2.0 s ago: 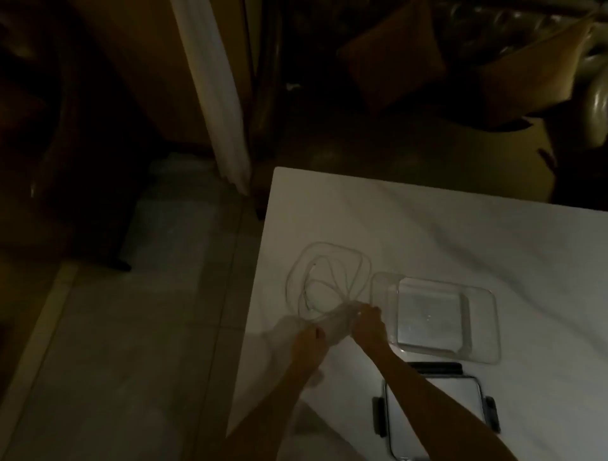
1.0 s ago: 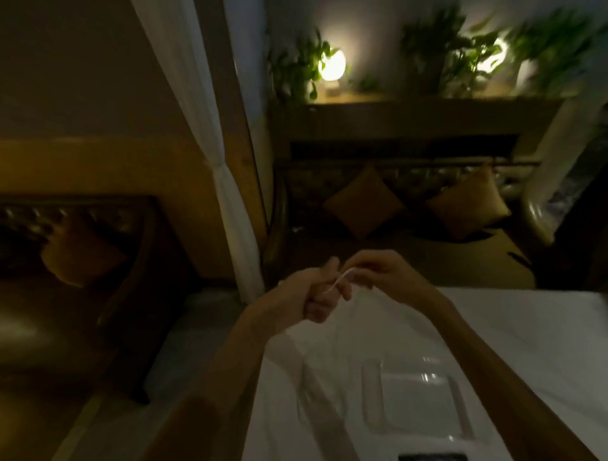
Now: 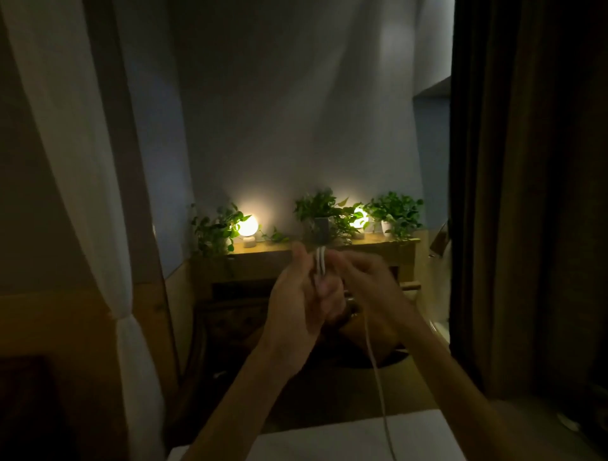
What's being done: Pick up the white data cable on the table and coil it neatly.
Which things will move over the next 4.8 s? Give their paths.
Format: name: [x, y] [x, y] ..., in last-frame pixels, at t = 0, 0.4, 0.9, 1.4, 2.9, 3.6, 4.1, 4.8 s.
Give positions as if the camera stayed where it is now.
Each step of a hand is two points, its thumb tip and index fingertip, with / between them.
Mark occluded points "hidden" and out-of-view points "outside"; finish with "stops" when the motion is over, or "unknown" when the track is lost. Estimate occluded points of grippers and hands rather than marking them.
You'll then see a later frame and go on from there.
white data cable: [322, 266] [350, 308] [317, 275] [356, 297] [336, 338] [360, 352] [350, 349] [350, 347]
left hand: [304, 243]/[346, 269] [343, 269]/[360, 287] [299, 245]/[333, 255] [346, 271]/[385, 300] [326, 308]/[345, 327] [337, 324]/[339, 322] [344, 337]/[347, 320] [345, 340]/[350, 327]
right hand: [329, 255]/[319, 268] [366, 322]/[359, 334] [329, 324]/[318, 342] [362, 264]/[353, 272] [344, 334]/[334, 318] [371, 351]/[364, 323] [361, 343]/[358, 320] [359, 337]/[356, 317]

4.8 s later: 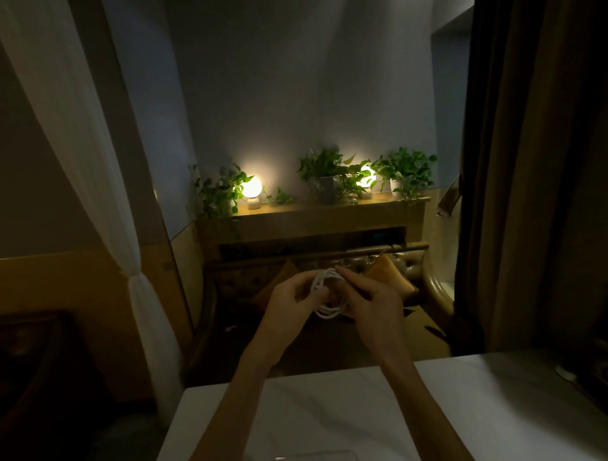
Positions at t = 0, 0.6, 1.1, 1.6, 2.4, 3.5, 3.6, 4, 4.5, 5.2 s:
white data cable: [329, 293] [324, 288] [327, 294] [332, 288] [323, 300] [323, 294] [323, 297] [326, 310] [306, 320] [307, 330]
left hand: [324, 286]/[331, 274] [321, 280]/[319, 278] [324, 296]/[326, 297] [321, 277]/[326, 244] [321, 289]/[330, 269] [305, 296]/[324, 293] [303, 298]/[319, 295] [291, 308]/[304, 301] [296, 303]/[303, 298] [293, 314]/[298, 305]
right hand: [338, 283]/[336, 264] [335, 284]/[330, 261] [346, 291]/[335, 264] [347, 283]/[337, 257] [336, 290]/[323, 267] [335, 284]/[331, 267] [335, 284]/[330, 267] [337, 294]/[324, 287] [311, 303]/[299, 285] [336, 319]/[328, 308]

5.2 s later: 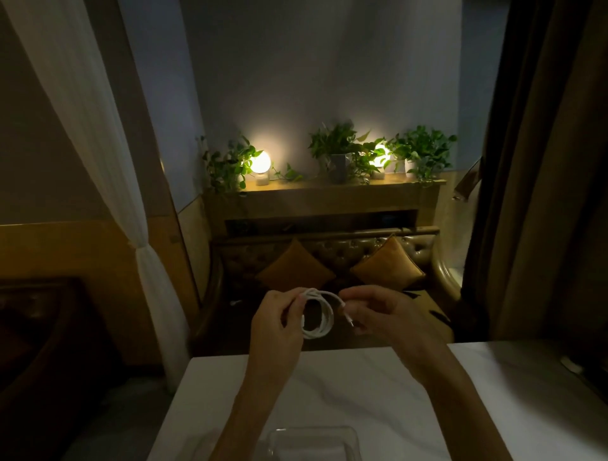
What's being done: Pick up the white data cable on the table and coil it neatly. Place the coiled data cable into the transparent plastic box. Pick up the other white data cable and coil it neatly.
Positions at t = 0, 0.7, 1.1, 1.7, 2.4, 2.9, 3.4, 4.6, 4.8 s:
white data cable: [316, 313] [327, 312] [334, 322] [325, 332] [309, 443] outside outside stops
white data cable: hidden hidden hidden hidden outside outside outside [202, 425] [210, 414]
left hand: [302, 296]/[307, 287] [314, 297]/[321, 288] [328, 308]/[333, 290] [321, 323]/[318, 307] [260, 444]/[254, 438] unknown
right hand: [348, 304]/[340, 292] [331, 310]/[329, 297] [334, 321]/[328, 316] [365, 328]/[359, 318] [314, 456]/outside outside [290, 458]/[289, 457] [217, 418]/[200, 401] [227, 371]/[214, 352]

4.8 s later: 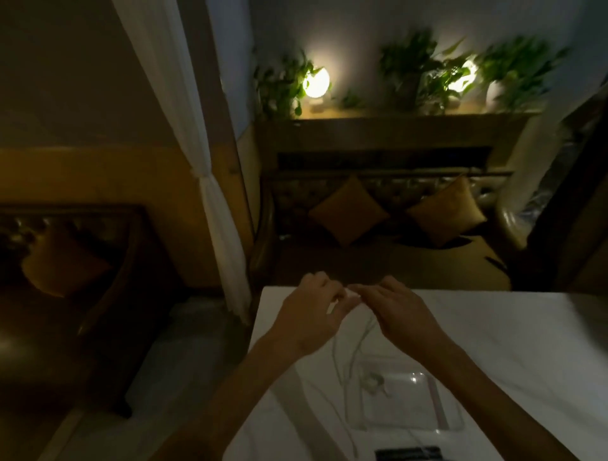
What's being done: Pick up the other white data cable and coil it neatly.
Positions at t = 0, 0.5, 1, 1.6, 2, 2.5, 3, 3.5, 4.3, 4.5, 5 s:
white data cable: [350, 347] [525, 279] outside outside outside outside outside outside outside [607, 192] outside
left hand: [356, 295]/[349, 297] [587, 226]/[574, 232] outside outside outside outside [593, 195]/[602, 197] outside outside outside outside
right hand: [371, 310]/[355, 291] [587, 225]/[557, 219] outside outside outside outside outside outside outside outside outside

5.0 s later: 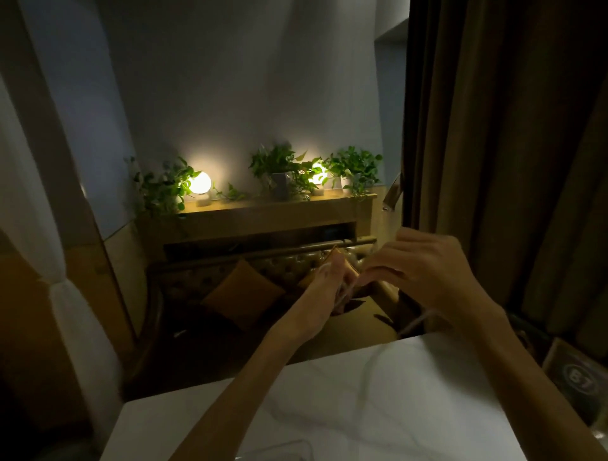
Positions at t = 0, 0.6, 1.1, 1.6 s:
white data cable: [337, 290] [311, 282] [328, 289] [319, 292]
left hand: [340, 255]/[362, 282] [291, 242]/[328, 267] [298, 250]/[347, 280] [297, 254]/[337, 275]
right hand: [362, 273]/[360, 266] [343, 339]/[335, 346] [338, 302]/[335, 327] [337, 364]/[320, 345]

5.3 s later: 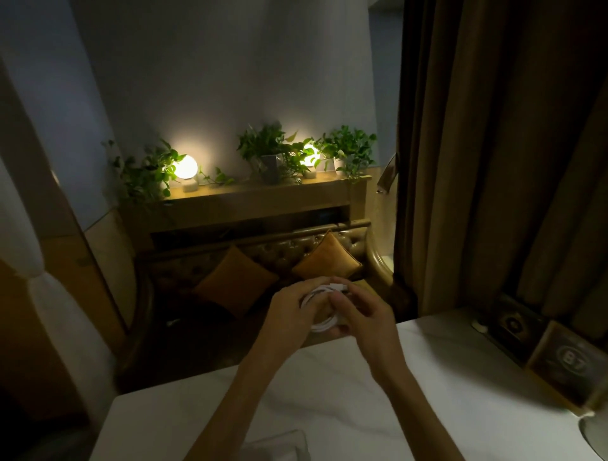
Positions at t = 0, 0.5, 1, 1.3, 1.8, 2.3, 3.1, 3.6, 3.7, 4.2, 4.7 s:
white data cable: hidden hidden hidden [307, 289] [305, 297] [308, 298] [303, 304] [296, 307] [291, 306] [283, 317] [281, 335]

